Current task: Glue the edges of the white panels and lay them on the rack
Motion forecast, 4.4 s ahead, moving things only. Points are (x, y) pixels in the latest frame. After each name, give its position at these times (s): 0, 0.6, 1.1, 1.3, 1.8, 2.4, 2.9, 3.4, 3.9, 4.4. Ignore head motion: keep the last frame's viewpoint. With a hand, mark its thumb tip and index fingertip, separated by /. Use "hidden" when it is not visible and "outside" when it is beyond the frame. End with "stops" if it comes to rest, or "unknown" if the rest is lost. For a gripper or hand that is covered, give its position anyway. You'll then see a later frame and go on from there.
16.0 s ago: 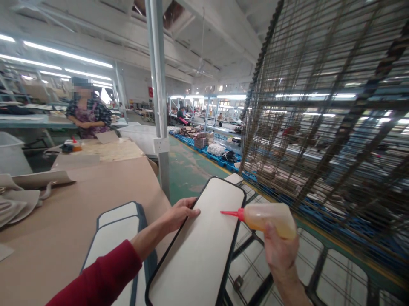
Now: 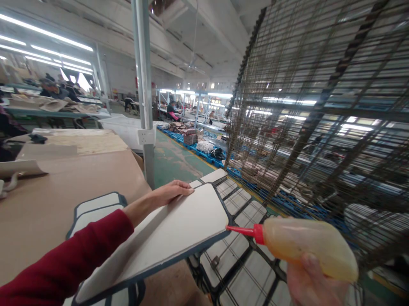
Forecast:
glue squeeze bottle with red nozzle: (305, 245) (293, 225) (277, 218) (273, 217) (268, 218) (265, 222) (269, 228) (273, 234) (275, 238) (273, 240)
white panel with dark trim: (160, 236) (183, 239) (177, 241) (174, 242) (171, 243) (171, 245) (175, 243) (182, 237) (188, 233) (189, 224)
left hand: (197, 193)/(192, 197) (198, 193)/(193, 197) (193, 196)/(189, 202) (193, 196)/(188, 201) (192, 196)/(188, 200) (193, 193)/(189, 196) (195, 189)/(193, 191) (197, 185)/(198, 186) (195, 182)/(199, 183) (192, 180)/(196, 180)
right hand: (298, 243)/(307, 240) (293, 224)/(299, 222) (278, 216)/(282, 211) (274, 215)/(279, 209) (268, 215)/(275, 208) (267, 220)/(273, 211) (271, 228)/(280, 214) (272, 236)/(285, 219) (274, 242)/(279, 228) (269, 245)/(272, 230)

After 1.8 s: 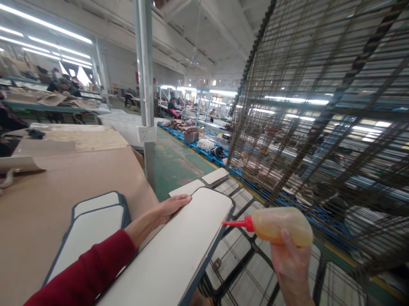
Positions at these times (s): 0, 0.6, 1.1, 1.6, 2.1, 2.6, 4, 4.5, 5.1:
glue squeeze bottle with red nozzle: (280, 227) (278, 232) (283, 239) (288, 247) (290, 252) (287, 252) (291, 262) (288, 263) (281, 245)
white panel with dark trim: (174, 251) (174, 252) (178, 250) (186, 244) (192, 238) (192, 228) (188, 208) (195, 203) (197, 190)
left hand: (196, 200)/(191, 203) (197, 196)/(193, 199) (199, 191)/(197, 194) (201, 188)/(202, 188) (198, 184)/(203, 185) (196, 181)/(199, 182) (175, 176)/(178, 177) (173, 179)/(177, 178) (173, 180)/(176, 178)
right hand: (282, 225)/(287, 216) (282, 231)/(286, 219) (287, 240)/(294, 224) (288, 251)/(301, 230) (290, 257)/(293, 239) (284, 259)/(285, 241) (278, 259)/(292, 259) (276, 262)/(303, 256) (297, 247)/(280, 236)

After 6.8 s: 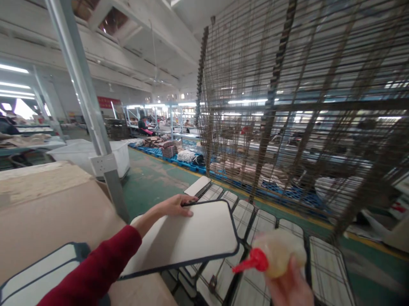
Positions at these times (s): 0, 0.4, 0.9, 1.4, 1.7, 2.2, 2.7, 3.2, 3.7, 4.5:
glue squeeze bottle with red nozzle: (277, 253) (283, 220) (283, 225) (289, 236) (292, 240) (296, 243) (299, 254) (293, 254) (279, 246) (259, 244)
white panel with dark trim: (182, 235) (166, 249) (160, 254) (158, 260) (156, 260) (152, 255) (151, 260) (166, 265) (172, 266) (169, 268)
left hand: (194, 216)/(200, 206) (179, 226)/(192, 219) (171, 227)/(189, 220) (171, 228)/(188, 224) (170, 229)/(186, 225) (166, 228)/(183, 222) (167, 227)/(181, 219) (172, 230)/(183, 219) stops
right hand: (289, 252)/(274, 242) (289, 220)/(289, 201) (286, 228)/(287, 201) (297, 239)/(291, 205) (299, 245)/(290, 207) (297, 250)/(298, 215) (299, 255)/(307, 230) (292, 251)/(309, 239) (277, 247)/(282, 239) (255, 244)/(268, 235)

